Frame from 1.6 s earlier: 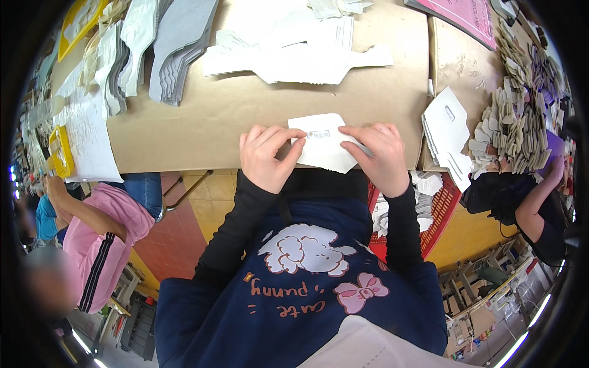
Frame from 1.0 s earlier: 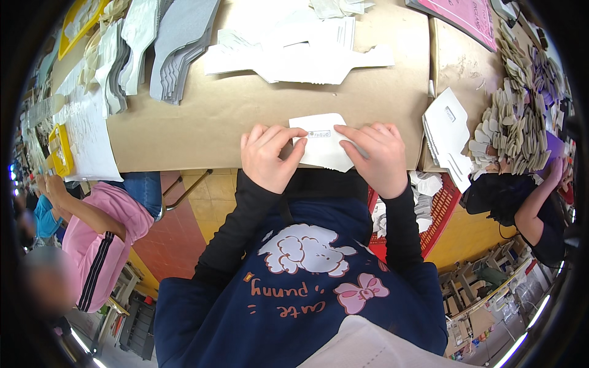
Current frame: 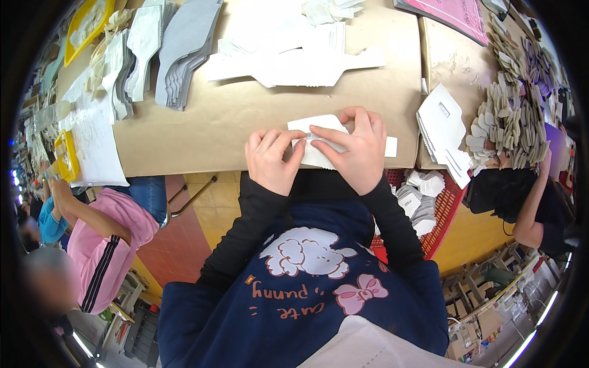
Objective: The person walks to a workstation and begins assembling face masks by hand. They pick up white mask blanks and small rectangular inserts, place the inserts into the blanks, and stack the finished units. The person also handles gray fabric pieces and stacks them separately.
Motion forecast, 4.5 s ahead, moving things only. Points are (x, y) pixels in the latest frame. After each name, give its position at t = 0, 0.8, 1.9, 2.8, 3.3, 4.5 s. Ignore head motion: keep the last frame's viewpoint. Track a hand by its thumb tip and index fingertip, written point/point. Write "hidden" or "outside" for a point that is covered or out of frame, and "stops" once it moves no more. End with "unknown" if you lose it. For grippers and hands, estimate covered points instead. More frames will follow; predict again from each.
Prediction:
white slotted blank with label: (318, 143) (318, 144) (328, 150) (456, 132) stops
white slotted blank: (294, 68) (294, 68) (294, 68) (307, 65) (337, 144) (344, 148)
left hand: (300, 143)/(299, 136) (298, 136)/(295, 125) (298, 149)/(294, 134) (289, 85)/(292, 72) (315, 164)/(319, 157) (329, 33)/(327, 3)
right hand: (321, 143)/(319, 128) (318, 139)/(316, 125) (335, 144)/(339, 128) (423, 135)/(430, 119) (378, 122)/(382, 103) (359, 15)/(359, 5)

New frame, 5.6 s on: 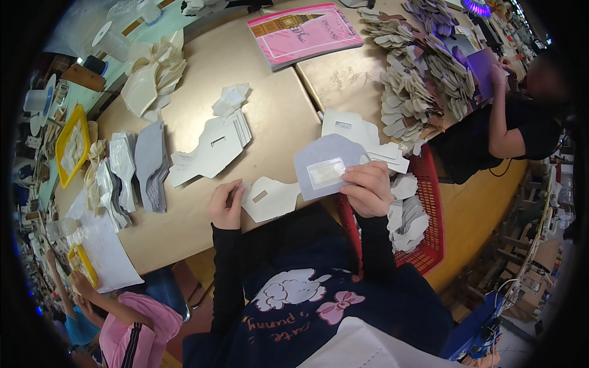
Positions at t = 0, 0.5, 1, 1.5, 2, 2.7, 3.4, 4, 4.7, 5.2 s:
gray fabric pieces with adhesive patch: (329, 167) (296, 178) (284, 183) (289, 189) (293, 196) (296, 201) (301, 203) (312, 190) (305, 185) (301, 189)
left hand: (240, 189)/(237, 182) (289, 204)/(292, 198) (282, 200)/(281, 194) (300, 210)/(290, 200) (300, 210)/(294, 206) (298, 215)/(292, 213) (301, 221)/(296, 218) (293, 189)/(294, 187) (277, 182)/(286, 180) (277, 192)/(285, 183)
right hand: (346, 189)/(343, 184) (313, 201)/(308, 198) (296, 202)/(293, 193) (305, 203)/(304, 198) (307, 206)/(310, 200) (303, 204)/(309, 200) (314, 191)/(320, 191) (375, 134)/(376, 124) (319, 195)/(320, 191) (311, 195)/(307, 187)

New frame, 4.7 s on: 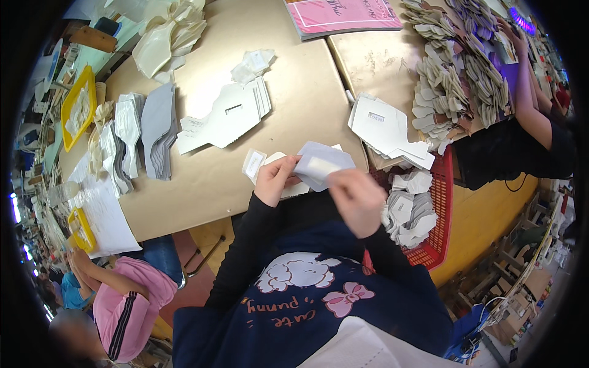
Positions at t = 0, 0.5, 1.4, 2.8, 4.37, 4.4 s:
gray fabric pieces with adhesive patch: (322, 166) (318, 171) (320, 169) (310, 171) (317, 158) (318, 159)
left hand: (292, 159)/(302, 158) (292, 170)/(301, 161) (320, 199)/(314, 186) (301, 187)/(265, 170) (288, 160)/(290, 149) (289, 160)/(290, 148)
right hand: (336, 180)/(338, 176) (328, 179)/(326, 170) (333, 190)/(331, 182) (320, 183)/(325, 179) (426, 130)/(426, 124) (426, 131)/(426, 126)

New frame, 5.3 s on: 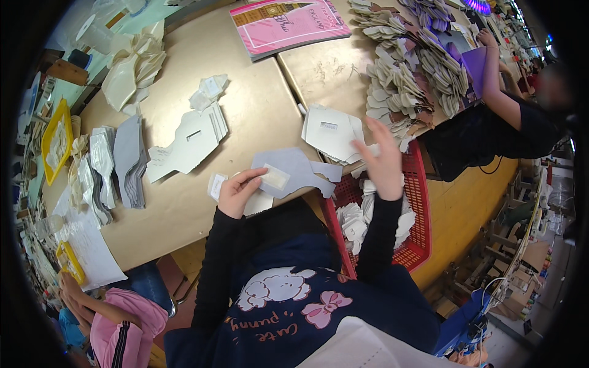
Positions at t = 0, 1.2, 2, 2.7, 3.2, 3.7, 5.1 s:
gray fabric pieces with adhesive patch: (283, 172) (283, 173) (277, 174) (281, 169) (276, 170) (277, 163) (94, 174)
stack of labeled white blanks: (335, 136) (335, 134) (319, 171) (308, 158) (289, 159) (356, 129) (335, 117)
left hand: (259, 181)/(264, 171) (257, 171)/(263, 164) (244, 168)/(258, 164) (269, 176)/(259, 142) (277, 174)/(266, 141) (267, 170)/(260, 144) (121, 156)/(113, 166)
right hand: (364, 139)/(373, 122) (337, 144)/(359, 120) (282, 213)/(268, 179) (310, 174)/(312, 142) (297, 184)/(296, 148) (365, 136)/(364, 109) (389, 108)/(385, 95)

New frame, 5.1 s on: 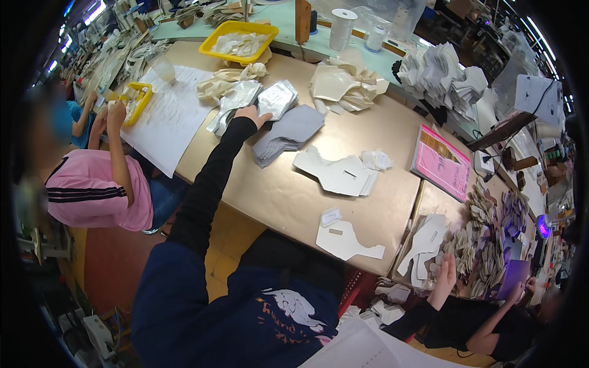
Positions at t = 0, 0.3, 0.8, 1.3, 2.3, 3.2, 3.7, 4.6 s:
stack of glossy gray pieces: (276, 100) (277, 100) (276, 105) (264, 95) (259, 207) (257, 209) (256, 210) (270, 253)
stack of glossy gray pieces: (234, 104) (234, 104) (234, 104) (234, 104) (234, 104) (244, 105) (237, 130) (265, 190)
left hand: (271, 115)/(253, 111) (279, 110)/(256, 111) (276, 112)/(264, 116) (258, 119)/(255, 98) (222, 108)/(211, 109) (248, 109)/(244, 114) (232, 146)/(236, 136) (248, 195)/(244, 153)
right hand: (446, 263)/(449, 254) (445, 275)/(452, 265) (435, 273)/(441, 262) (396, 260)/(402, 248) (277, 227)/(299, 205) (277, 227)/(294, 207) (276, 230)/(294, 209) (291, 275)/(303, 248)

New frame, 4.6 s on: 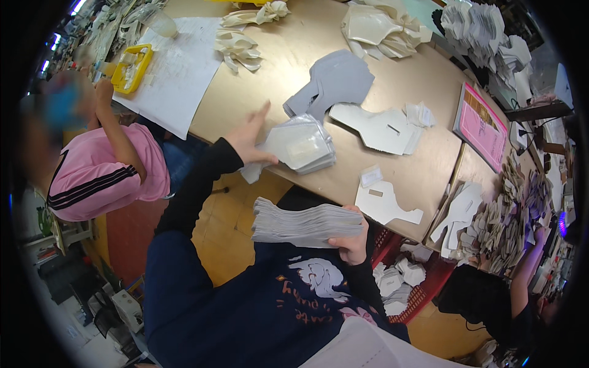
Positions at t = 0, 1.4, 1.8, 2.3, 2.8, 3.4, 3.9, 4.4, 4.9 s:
stack of glossy gray pieces: (307, 224) (295, 242) (299, 236) (298, 221) (300, 189) (303, 176) (307, 160) stops
stack of glossy gray pieces: (297, 147) (310, 156) (310, 156) (304, 146) (308, 150) (315, 133) (316, 120) (315, 116) (318, 122)
left hand: (276, 152)/(268, 104) (351, 120)/(354, 94) (358, 109)/(362, 80) (292, 146)/(279, 114) (295, 158)/(285, 121) (297, 146)/(303, 101) (294, 122)/(291, 82) (292, 121)/(290, 79) (294, 111)/(292, 80)
right hand: (327, 241)/(339, 210) (316, 256)/(323, 223) (322, 252)/(330, 218) (316, 237)/(329, 205) (314, 207)/(331, 178) (313, 197)/(333, 167) (318, 183)/(339, 153) stops

